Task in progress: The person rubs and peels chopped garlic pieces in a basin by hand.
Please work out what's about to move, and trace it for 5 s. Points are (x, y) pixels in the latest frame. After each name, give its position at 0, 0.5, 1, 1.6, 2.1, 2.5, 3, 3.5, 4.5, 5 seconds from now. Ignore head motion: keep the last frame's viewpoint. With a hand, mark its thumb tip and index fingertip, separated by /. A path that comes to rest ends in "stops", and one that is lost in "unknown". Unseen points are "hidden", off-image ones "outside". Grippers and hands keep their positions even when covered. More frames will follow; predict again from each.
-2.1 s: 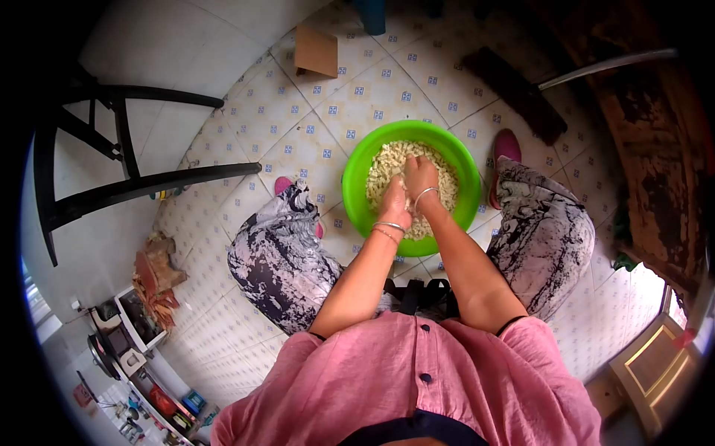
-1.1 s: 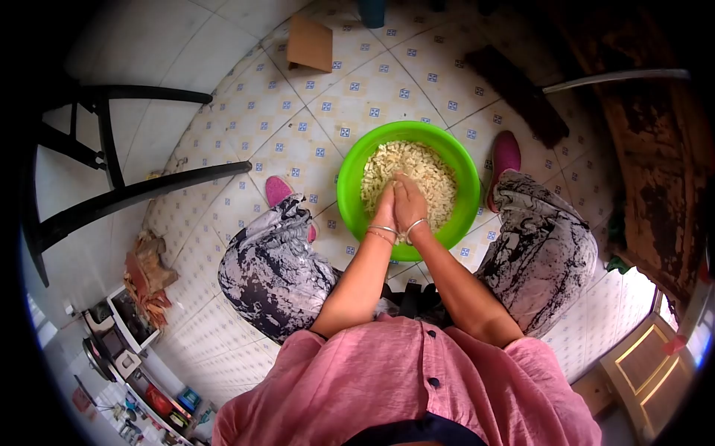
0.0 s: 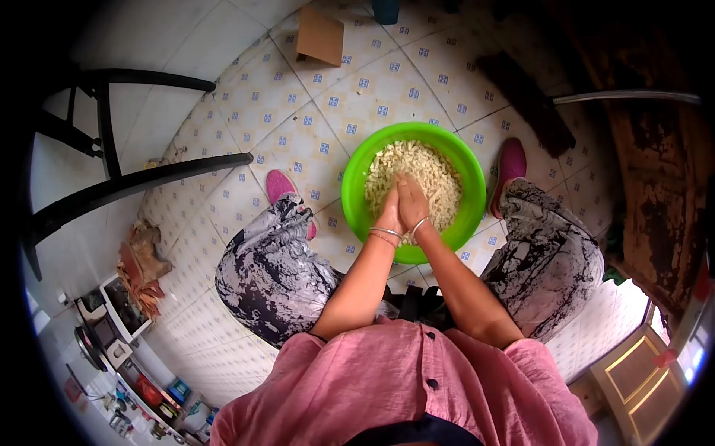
small garlic piece: hidden (355, 95) (355, 95) (355, 95) (405, 146) hidden hidden hidden hidden hidden
left hand: (397, 175)/(411, 172) (399, 186)/(392, 174) (393, 180)/(384, 170) (386, 177)/(382, 168) (383, 170)/(383, 164) (389, 159)/(390, 158) (401, 174)/(407, 165) (404, 180)/(416, 177) (383, 154)/(380, 153) (394, 153)/(401, 154)
right hand: (402, 181)/(401, 173) (443, 160)/(443, 154) (409, 138)/(408, 132) (358, 100)/(356, 93) (409, 148)/(408, 147) (408, 159)/(406, 156) (397, 173)/(397, 166) (417, 169)/(409, 168) (426, 142)/(427, 145) (404, 154)/(407, 155)

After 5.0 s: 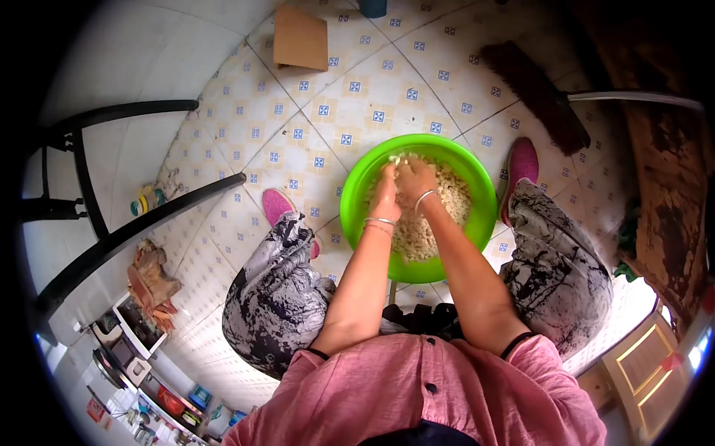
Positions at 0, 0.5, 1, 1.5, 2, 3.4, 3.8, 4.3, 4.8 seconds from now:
chopped garlic pieces: (406, 186) (405, 202) (405, 206) (408, 205) (406, 201) (407, 198) (412, 192) (407, 188) (415, 204)
left hand: (392, 163)/(399, 162) (388, 191)/(401, 190) (386, 195)/(399, 190) (399, 195)/(413, 196) (397, 192)/(415, 196) (395, 185)/(394, 174) (395, 161)/(389, 160) (392, 167)/(403, 170) (411, 193)/(428, 198)
right hand: (402, 165)/(406, 164) (402, 200)/(405, 187) (397, 214)/(397, 202) (408, 209)/(404, 198) (401, 203)/(397, 201) (417, 176)/(414, 168) (428, 156)/(427, 156) (401, 177)/(400, 172) (421, 191)/(417, 185)

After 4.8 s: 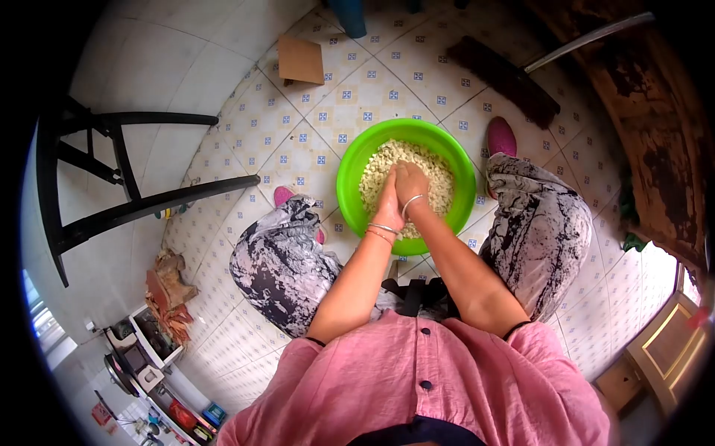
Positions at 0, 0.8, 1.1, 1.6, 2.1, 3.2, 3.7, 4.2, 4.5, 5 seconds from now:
left hand: (394, 168)/(411, 171) (383, 167)/(400, 170) (386, 172)/(402, 171) (393, 173)/(408, 172) (388, 160)/(377, 152) (385, 150)/(393, 149) (384, 166)/(391, 163) (377, 170)/(393, 171) (391, 179)/(405, 179) (388, 178)/(402, 175)
right hand: (404, 167)/(403, 165) (391, 174)/(391, 165) (395, 173)/(394, 168) (400, 165)/(397, 166) (423, 157)/(426, 153) (401, 149)/(401, 146) (402, 170)/(404, 162) (392, 182)/(398, 172) (406, 168)/(406, 163) (395, 181)/(396, 173)

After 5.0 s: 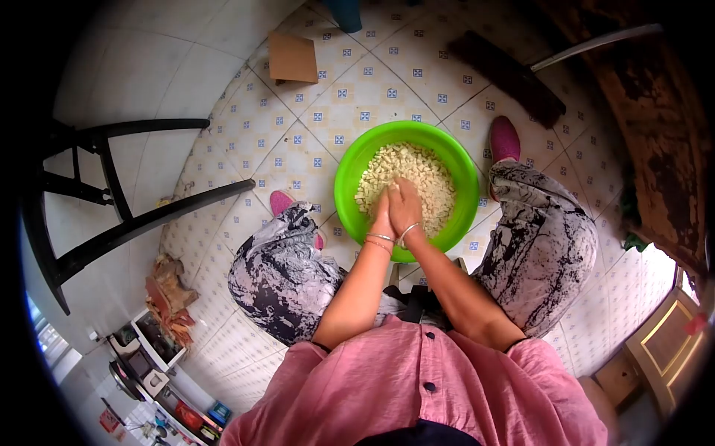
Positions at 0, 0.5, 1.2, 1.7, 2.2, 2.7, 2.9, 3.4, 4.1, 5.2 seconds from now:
left hand: (386, 184)/(401, 180) (385, 180)/(400, 182) (395, 180)/(407, 177) (388, 179)/(386, 173) (381, 179)/(389, 180) (381, 185)/(387, 187) (383, 186)/(389, 187) (386, 186)/(391, 188) (385, 189)/(378, 178) (384, 192)/(389, 195)
right hand: (394, 188)/(394, 178) (394, 186)/(393, 177) (405, 169)/(405, 164) (395, 163)/(399, 149) (388, 177)/(393, 174) (387, 197)/(394, 185) (387, 195)/(394, 184) (394, 192)/(400, 185) (401, 167)/(401, 155) (388, 194)/(391, 193)

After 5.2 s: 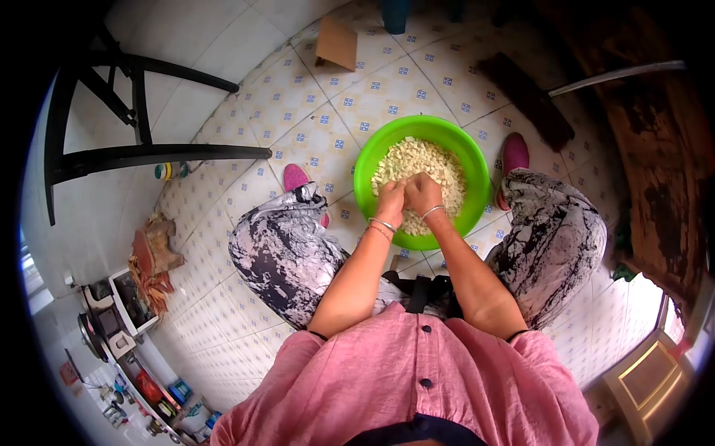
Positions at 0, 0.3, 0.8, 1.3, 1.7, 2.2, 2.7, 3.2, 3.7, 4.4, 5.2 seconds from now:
chopped garlic pieces: (411, 182) (412, 183) (419, 182) (420, 178) (415, 184) (412, 185) (416, 183) (416, 186) (415, 175) (416, 165) (428, 181)
left hand: (404, 180)/(409, 184) (402, 178)/(410, 183) (415, 186)/(407, 176) (416, 179)/(413, 169) (413, 178)/(415, 180) (410, 183)/(416, 180) (417, 179)/(425, 179) (395, 180)/(388, 178) (393, 150)/(390, 154) (411, 150)/(415, 148) (418, 178)/(433, 182)
right hand: (409, 181)/(412, 181) (410, 185)/(409, 176) (441, 181)/(438, 168) (423, 173)/(424, 174) (415, 175)/(415, 177) (409, 186)/(414, 186) (419, 179)/(421, 179) (445, 153)/(445, 154) (426, 139)/(431, 146) (421, 148)/(422, 141) (429, 173)/(428, 169)

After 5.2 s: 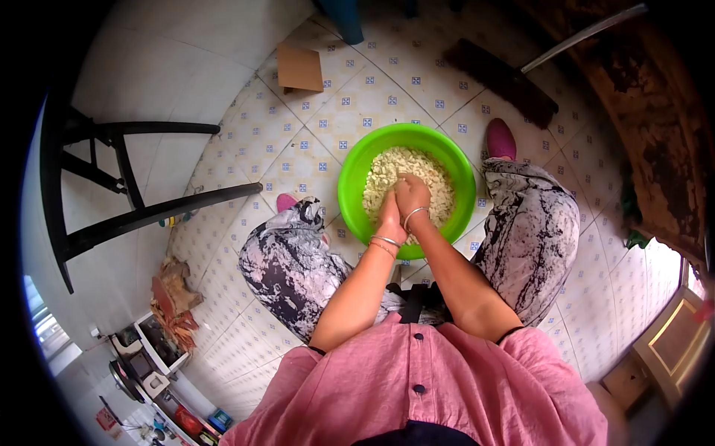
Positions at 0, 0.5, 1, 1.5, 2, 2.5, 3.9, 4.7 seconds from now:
chopped garlic pieces: (402, 187) (397, 184) (395, 184) (393, 184) (390, 186) (388, 186) (389, 182) (400, 187)
left hand: (393, 187)/(408, 187) (388, 179)/(402, 177) (381, 178)/(396, 180) (377, 182)/(393, 178) (374, 183)/(392, 181) (374, 182)/(392, 177) (376, 175)/(386, 171) (391, 181)/(407, 180)
right hand: (401, 180)/(401, 176) (395, 181)/(394, 176) (390, 184)/(388, 179) (389, 187)/(389, 179) (384, 190)/(381, 182) (383, 190)/(382, 182) (382, 177)/(385, 171) (403, 177)/(402, 171)

